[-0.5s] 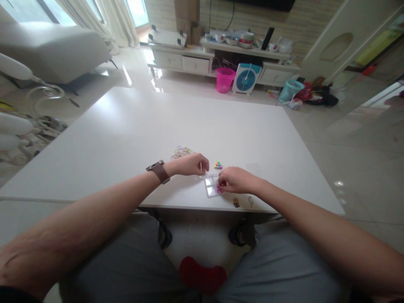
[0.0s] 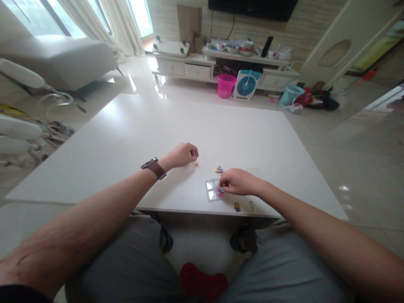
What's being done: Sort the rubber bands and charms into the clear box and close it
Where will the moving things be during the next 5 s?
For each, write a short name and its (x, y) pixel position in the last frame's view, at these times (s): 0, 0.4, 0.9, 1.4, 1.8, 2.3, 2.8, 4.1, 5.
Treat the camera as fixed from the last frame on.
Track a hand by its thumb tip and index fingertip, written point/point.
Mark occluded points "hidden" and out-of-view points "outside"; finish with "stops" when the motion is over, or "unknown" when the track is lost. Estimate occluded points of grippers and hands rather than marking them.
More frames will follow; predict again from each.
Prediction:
small orange-pink charm: (196, 164) (196, 163) (202, 169) (214, 180) (219, 186) hidden hidden hidden hidden
left hand: (194, 158)/(197, 159) (193, 163)/(195, 161) (202, 171)/(203, 169) (215, 184)/(221, 171) (214, 183)/(220, 174) (206, 185)/(211, 180) (209, 188)/(211, 185) (206, 189)/(207, 189) (214, 203)/(222, 176)
right hand: (224, 188)/(223, 190) (228, 174)/(226, 175) (225, 175)/(223, 176) (218, 181)/(214, 184) (223, 188)/(221, 189) (225, 189)/(224, 191) (222, 192)/(225, 193) (223, 187)/(222, 187) (234, 172)/(231, 152)

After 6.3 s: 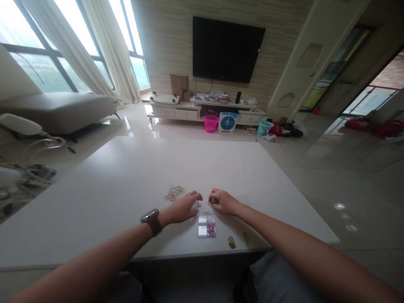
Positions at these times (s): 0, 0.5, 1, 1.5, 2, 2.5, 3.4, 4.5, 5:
left hand: (198, 211)/(204, 204) (198, 214)/(204, 205) (214, 206)/(212, 195) (213, 195)/(210, 194) (210, 193)/(209, 191) (205, 194)/(203, 195) unknown
right hand: (214, 205)/(211, 205) (214, 202)/(215, 201) (208, 194)/(213, 195) (210, 192)/(210, 194) (207, 192)/(206, 194) (216, 194)/(215, 194) (177, 228)/(179, 205) (206, 188)/(205, 192) (216, 201)/(213, 197)

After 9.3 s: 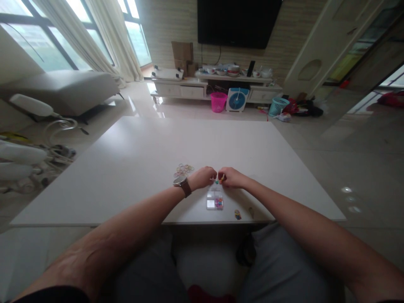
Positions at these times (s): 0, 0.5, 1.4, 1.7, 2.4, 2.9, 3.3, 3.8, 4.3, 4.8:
green bead charm: hidden hidden (217, 180) hidden hidden hidden (212, 193) hidden hidden hidden
left hand: (211, 180)/(215, 181) (209, 181)/(214, 181) (202, 179)/(207, 182) (205, 183)/(210, 186) (197, 194)/(201, 196) (199, 196)/(203, 198) (205, 200)/(207, 199) (203, 202)/(208, 203) (203, 203)/(210, 204) (205, 203)/(211, 205)
right hand: (222, 183)/(219, 182) (223, 183)/(219, 180) (222, 181)/(218, 181) (219, 185)/(216, 186) (215, 194)/(214, 196) (212, 193)/(212, 196) (212, 192)/(213, 194) stops

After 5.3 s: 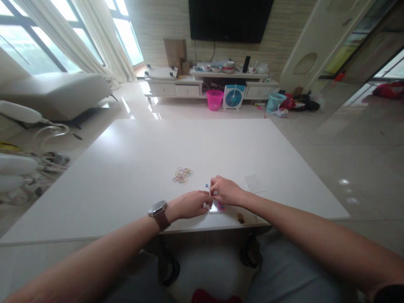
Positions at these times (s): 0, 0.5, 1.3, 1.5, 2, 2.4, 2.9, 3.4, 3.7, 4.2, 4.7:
right hand: (212, 196)/(213, 198) (213, 196)/(215, 198) (215, 189)/(216, 192) (216, 195)/(214, 197) (215, 196)/(214, 198) (218, 196)/(215, 198) (220, 196)/(217, 199) (220, 197)/(216, 200) (220, 198)/(217, 200) (220, 198)/(216, 200) (220, 186)/(217, 188)

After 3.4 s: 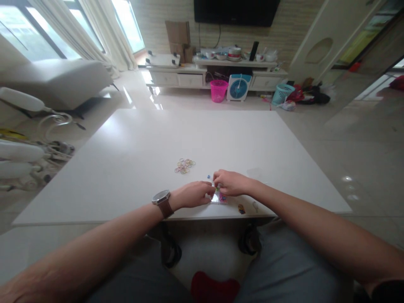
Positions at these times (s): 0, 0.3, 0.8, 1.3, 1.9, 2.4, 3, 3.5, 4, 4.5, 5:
teal bead charm: hidden hidden hidden hidden (220, 177) (218, 177) (214, 189) stops
right hand: (221, 189)/(217, 191) (221, 189)/(218, 192) (221, 189)/(217, 192) (222, 178)/(218, 180) (224, 176)/(220, 177) (222, 178)/(219, 179) (216, 189)/(213, 189) (214, 189)/(212, 190) (214, 190)/(217, 190) (214, 188)/(218, 191) (216, 189)/(213, 192)

